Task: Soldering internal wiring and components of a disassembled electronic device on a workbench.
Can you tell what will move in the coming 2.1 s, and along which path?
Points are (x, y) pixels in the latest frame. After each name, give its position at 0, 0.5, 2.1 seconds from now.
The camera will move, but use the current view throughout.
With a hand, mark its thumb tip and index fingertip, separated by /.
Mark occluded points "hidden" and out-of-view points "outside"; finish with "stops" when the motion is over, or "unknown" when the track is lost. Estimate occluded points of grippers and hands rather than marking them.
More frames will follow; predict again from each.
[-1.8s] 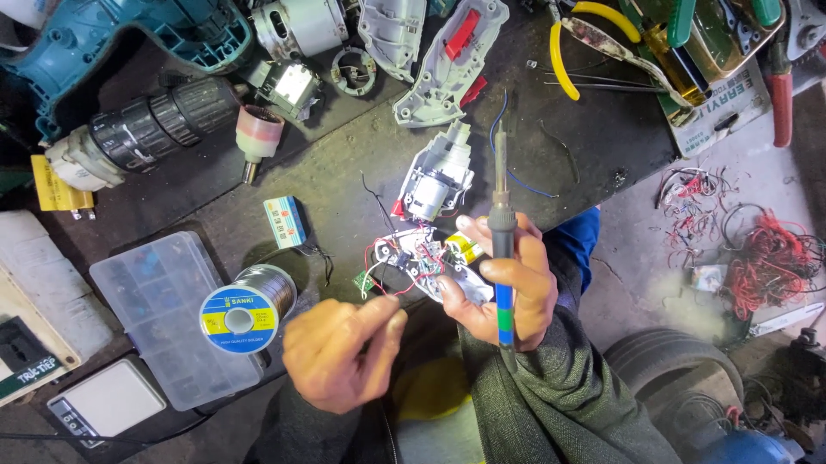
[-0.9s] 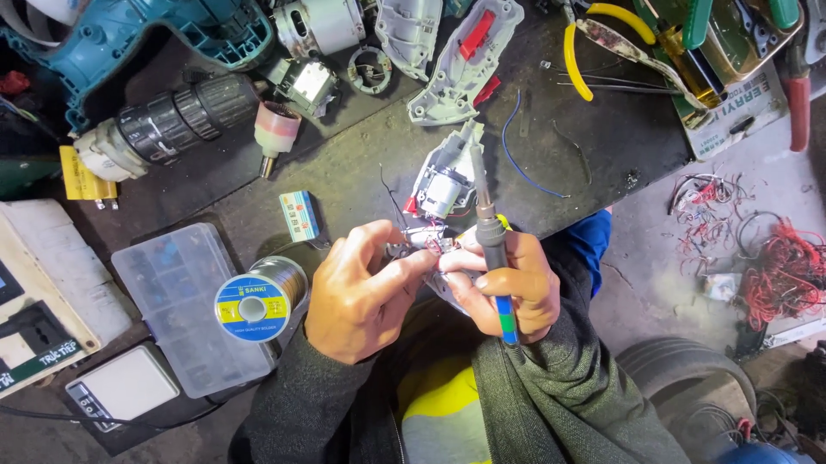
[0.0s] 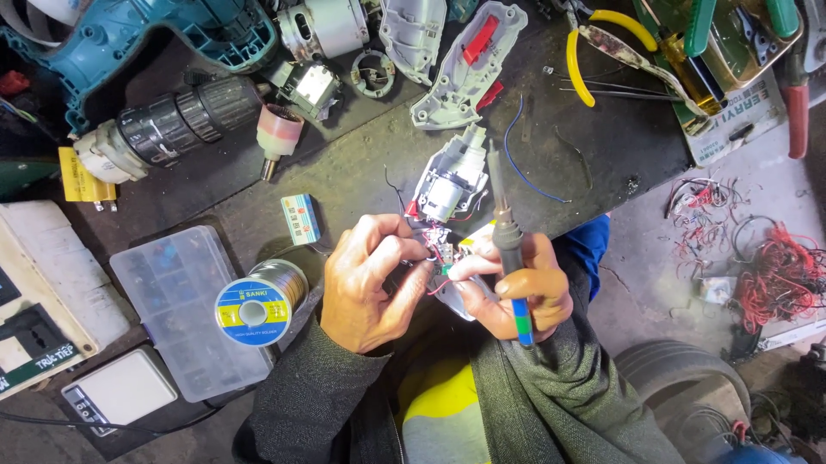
soldering iron with blue handle: (508, 244) (544, 232) (501, 228)
left hand: (428, 261)/(428, 256) (387, 299)/(390, 269) (425, 262)/(430, 255)
right hand: (465, 289)/(502, 298) (492, 266)/(533, 280) (460, 260)/(491, 266)

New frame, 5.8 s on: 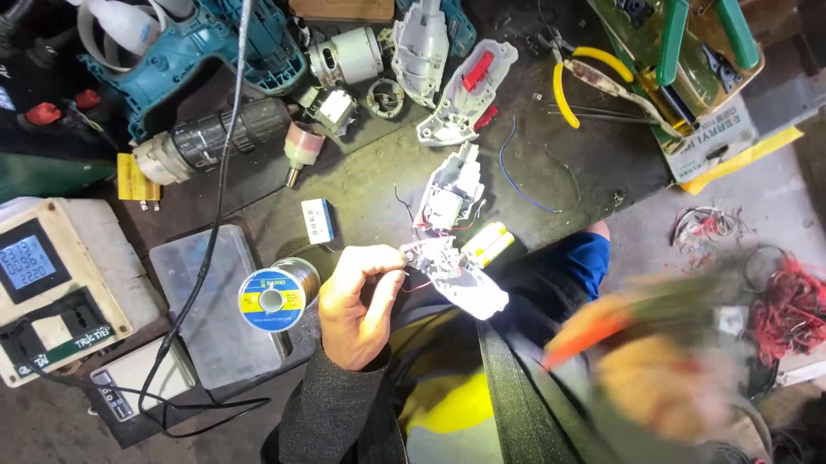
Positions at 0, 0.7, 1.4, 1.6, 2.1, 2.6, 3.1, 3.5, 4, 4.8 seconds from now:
wire stripper with red handles: (613, 322) (438, 312) (441, 312) (441, 310) (441, 310) (442, 309) (441, 307) (444, 306) (446, 306) (450, 301)
right hand: (680, 352)/(674, 328) (430, 348)/(430, 291) (437, 348)/(436, 287) (436, 345)/(431, 294) (437, 341)/(431, 301) (438, 341)/(430, 315) (439, 340)/(429, 316) (443, 339)/(441, 284) (445, 337)/(446, 286) (444, 336)/(441, 305)

